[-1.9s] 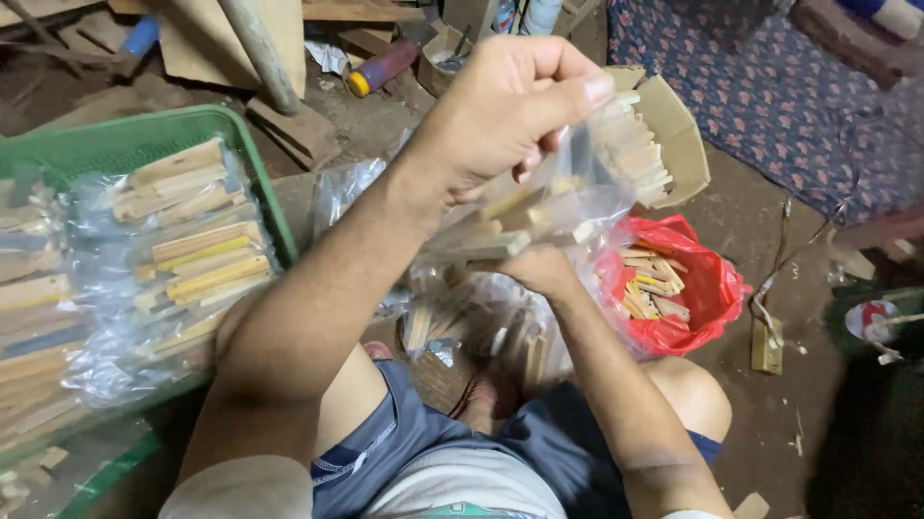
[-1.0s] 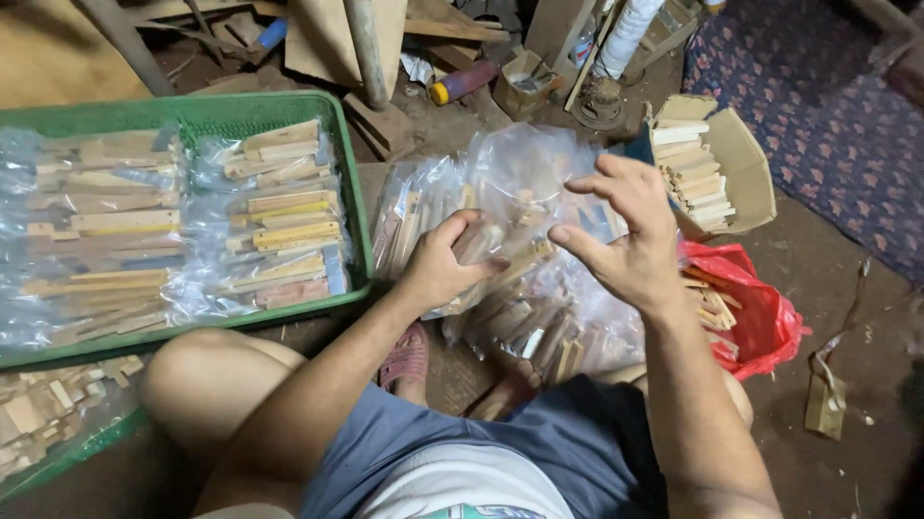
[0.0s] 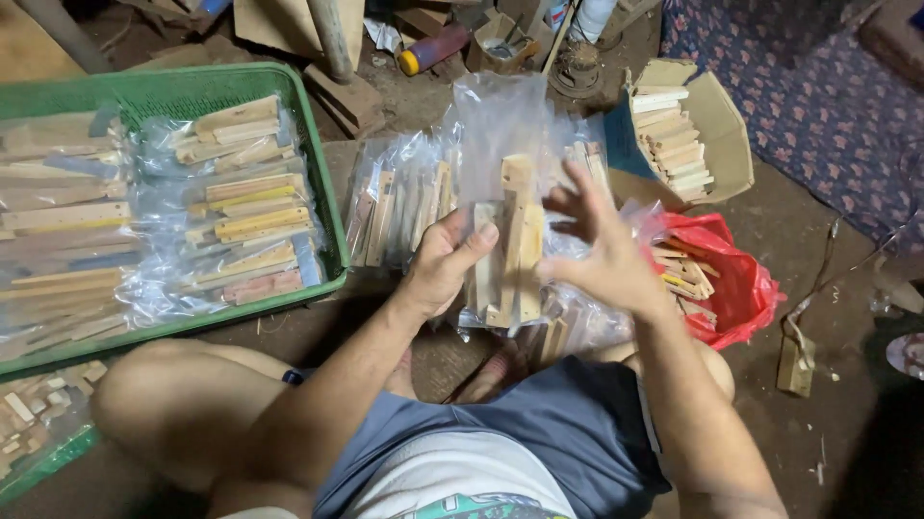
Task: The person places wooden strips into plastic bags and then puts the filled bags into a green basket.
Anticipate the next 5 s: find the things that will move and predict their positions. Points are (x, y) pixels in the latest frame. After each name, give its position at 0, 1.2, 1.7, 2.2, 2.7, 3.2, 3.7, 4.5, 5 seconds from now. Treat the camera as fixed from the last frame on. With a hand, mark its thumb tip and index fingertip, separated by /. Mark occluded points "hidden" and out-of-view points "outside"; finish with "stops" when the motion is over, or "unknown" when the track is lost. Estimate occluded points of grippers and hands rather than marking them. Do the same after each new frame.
clear plastic bag of wooden strips: (505, 223) (454, 215) (338, 221) (220, 118) (265, 156) (244, 143) stops
clear plastic bag of wooden strips: hidden hidden hidden hidden hidden hidden (609, 348) (609, 368) (627, 336)
left hand: (494, 235)/(503, 209) (443, 151)/(441, 147) (259, 181)/(265, 171) (106, 111)/(107, 103) (199, 172)/(200, 171) (267, 111)/(269, 110) (517, 200)/(516, 201) (580, 272)/(569, 265) (589, 260)/(578, 259)
right hand: (542, 265)/(561, 180) (443, 305)/(454, 284) (408, 246)/(407, 245) (292, 108)/(301, 92) (312, 179)/(328, 173) (359, 163)/(369, 131) (622, 249)/(621, 251) (599, 335)/(607, 340) (639, 314)/(642, 322)

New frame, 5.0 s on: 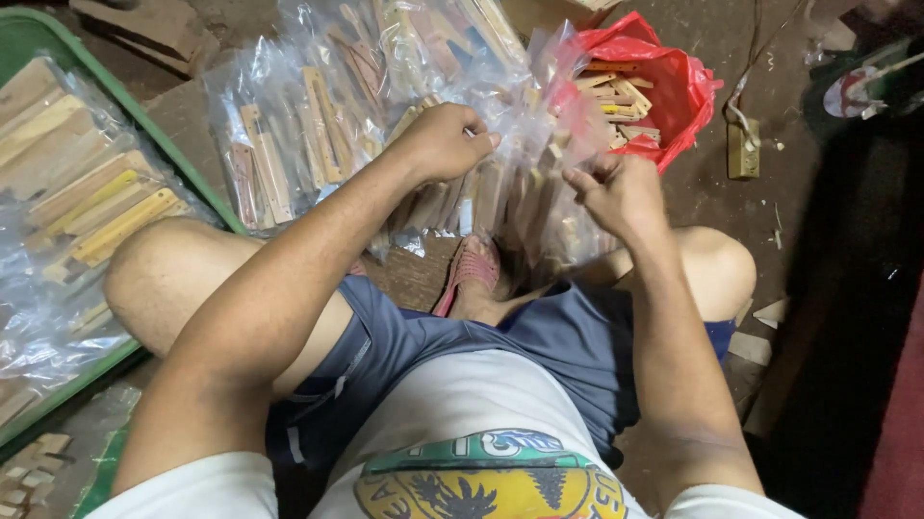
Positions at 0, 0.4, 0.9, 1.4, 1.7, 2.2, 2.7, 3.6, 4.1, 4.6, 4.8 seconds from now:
clear plastic bag of wooden strips: (563, 209) (507, 156) (399, 118) (388, 85) (401, 66) (381, 79) (376, 83) (392, 81) (416, 75) (508, 23) (511, 33)
left hand: (493, 138)/(482, 139) outside/(479, 100) outside/(375, 38) (365, 47)/(373, 58) (351, 39)/(353, 59) (337, 38)/(321, 36) (332, 30)/(333, 46) (359, 37)/(356, 48) (393, 19)/(391, 27) outside outside
right hand: (570, 178)/(576, 186) (508, 100)/(504, 92) (397, 81)/(388, 84) (401, 4)/(412, 53) outside/(436, 19) (401, 15)/(406, 32) (402, 39)/(403, 19) (424, 33)/(423, 8) (608, 139)/(614, 138) (586, 173)/(599, 174) (597, 179)/(603, 175)

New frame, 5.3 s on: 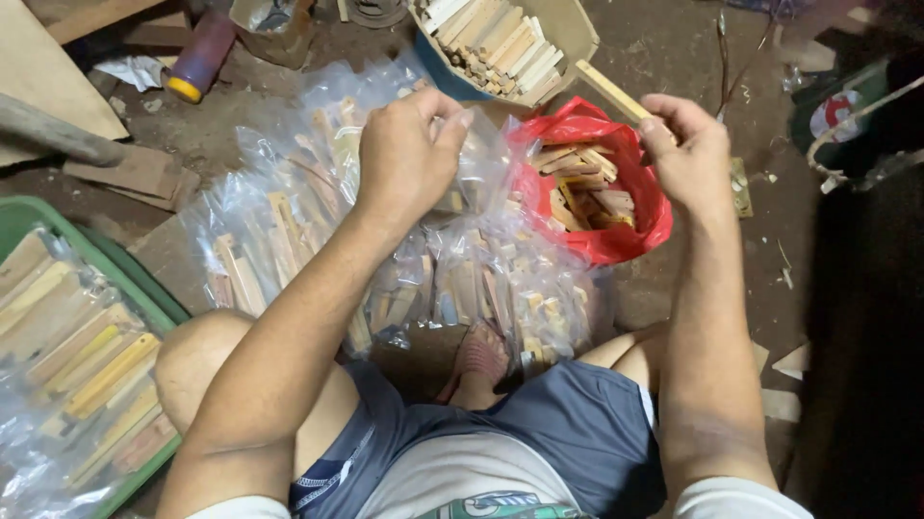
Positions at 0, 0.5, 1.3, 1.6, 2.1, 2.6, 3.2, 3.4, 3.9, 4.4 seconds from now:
clear plastic bag of wooden strips: (459, 166) (467, 187) (467, 176) (471, 177) (467, 173) (470, 176) (482, 179) (475, 186) (473, 170) (489, 157)
flat wooden strip: (621, 98) (517, 154) hidden hidden hidden hidden hidden hidden hidden hidden
flat wooden strip: hidden hidden hidden hidden hidden hidden (581, 134) (551, 129) hidden hidden
left hand: (462, 119)/(458, 134) (476, 121)/(472, 138) (463, 115)/(463, 128) (461, 120)/(463, 132) (460, 125)/(462, 136) (460, 122)/(464, 133) (485, 122)/(489, 119) (482, 116)/(489, 115) (477, 116)/(484, 114) (490, 119)/(440, 55)
right hand: (650, 131)/(648, 115) (541, 159)/(545, 144) (607, 167)/(609, 173) (573, 226)/(581, 227) (567, 218)/(572, 228) (588, 193)/(595, 203) (680, 116)/(679, 112) (635, 108)/(637, 102) (487, 155)/(497, 119) (487, 173)/(493, 148)

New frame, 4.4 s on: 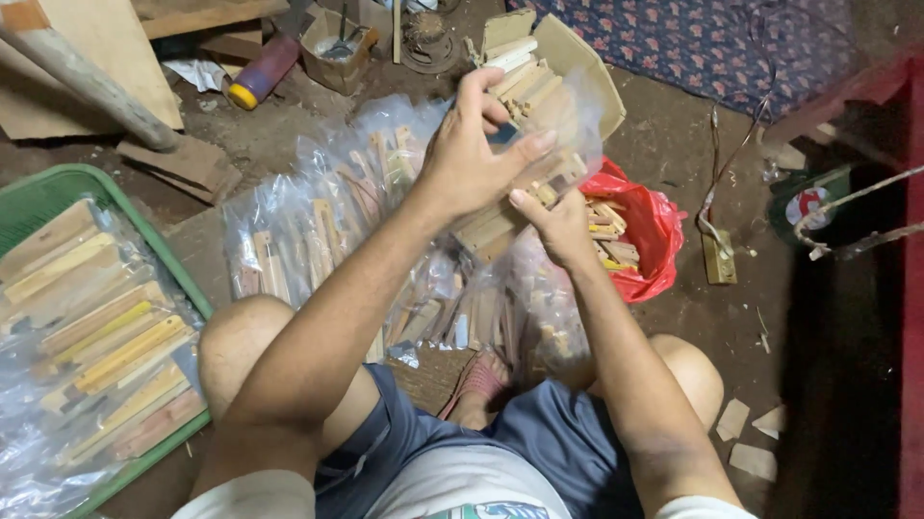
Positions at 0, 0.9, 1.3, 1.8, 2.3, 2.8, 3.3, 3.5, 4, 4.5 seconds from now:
clear plastic bag of wooden strips: (527, 187) (512, 216) (503, 205) (495, 205) (504, 187) (496, 182) (498, 165) (500, 166) (497, 182) (511, 167)
pale wooden stick: hidden hidden hidden hidden hidden hidden hidden (593, 87) (520, 162) hidden
left hand: (539, 152)/(502, 94) (527, 251)/(509, 226) (514, 243)/(495, 206) (469, 171)/(468, 173) (488, 147)/(492, 153) (478, 135)/(477, 146) (480, 131)/(485, 138) (483, 128)/(487, 136) (495, 133)/(497, 143) (491, 124)/(498, 126)
right hand: (520, 203)/(527, 182) (555, 161)/(554, 161) (547, 161)/(548, 164) (529, 173)/(532, 166) (544, 144)/(548, 142) (589, 126)/(593, 121) (569, 137)/(570, 129) (625, 70)/(624, 65) (533, 171)/(531, 152) (606, 108)/(613, 109)

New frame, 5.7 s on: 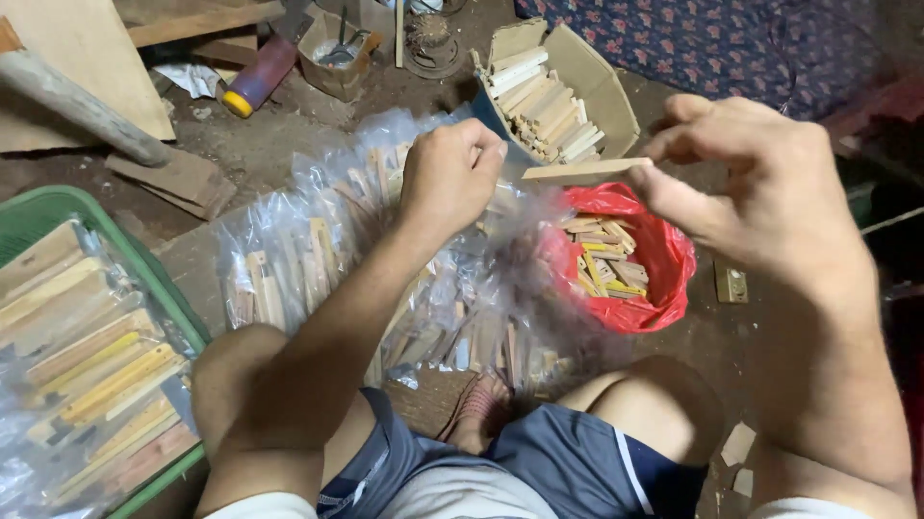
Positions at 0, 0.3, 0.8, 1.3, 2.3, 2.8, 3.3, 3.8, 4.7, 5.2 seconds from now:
clear plastic bag of wooden strips: (505, 209) (504, 217) (486, 210) (488, 184) (396, 262) (421, 250) (382, 248) (318, 244) (158, 397) outside
left hand: (492, 151)/(494, 160) (498, 159)/(506, 161) (481, 149)/(485, 152) (530, 279)/(461, 208) (424, 318)/(378, 238) (434, 326)/(403, 288) (398, 297)/(366, 256) (282, 254)/(271, 227) outside outside
right hand: (644, 180)/(658, 151) (548, 193)/(551, 183) (516, 198)/(509, 203) (515, 118)/(500, 130) (479, 245)/(446, 133) (433, 293)/(447, 271) (396, 315)/(398, 288) (405, 299)/(398, 273) (295, 372)/(295, 367) outside

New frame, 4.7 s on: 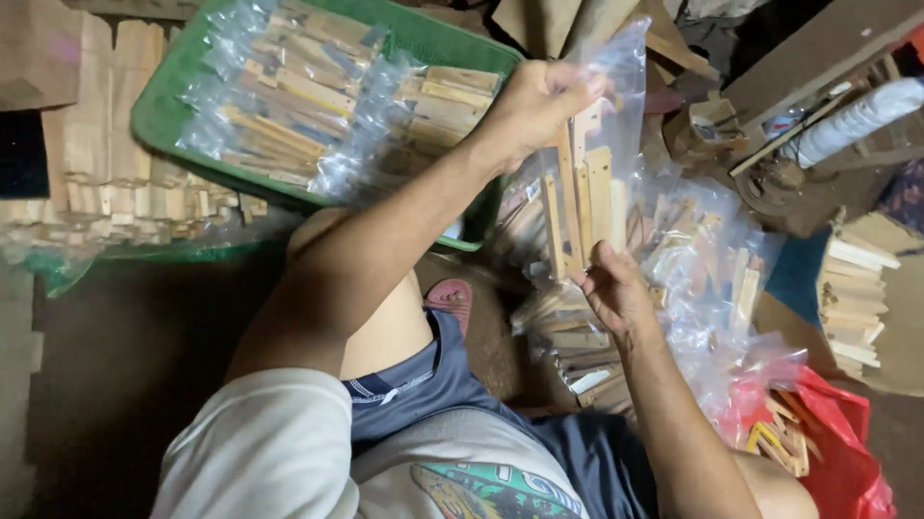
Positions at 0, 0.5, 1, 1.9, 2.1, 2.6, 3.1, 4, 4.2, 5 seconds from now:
clear plastic bag of wooden strips: (585, 180) (390, 74) (261, 137) (306, 119) (306, 119) hidden hidden hidden hidden hidden
clear plastic bag of wooden strips: hidden hidden hidden hidden hidden (727, 472) (727, 472) (760, 484) (818, 476) (625, 236)
left hand: (596, 90)/(606, 95) outside (196, 76)/(207, 80) (523, 122)/(509, 108) (605, 179)/(597, 162) (722, 273)/(717, 254) (761, 343)/(757, 326) (756, 422)/(750, 403) (750, 445)/(757, 418) (669, 193)/(670, 178)
right hand: (606, 247)/(600, 247) (452, 116)/(454, 130) (326, 151)/(337, 154) (576, 202)/(573, 199) (670, 263)/(666, 260) (751, 406)/(745, 410) (703, 487)/outside outside/(710, 518) outside (800, 355)/(790, 361)

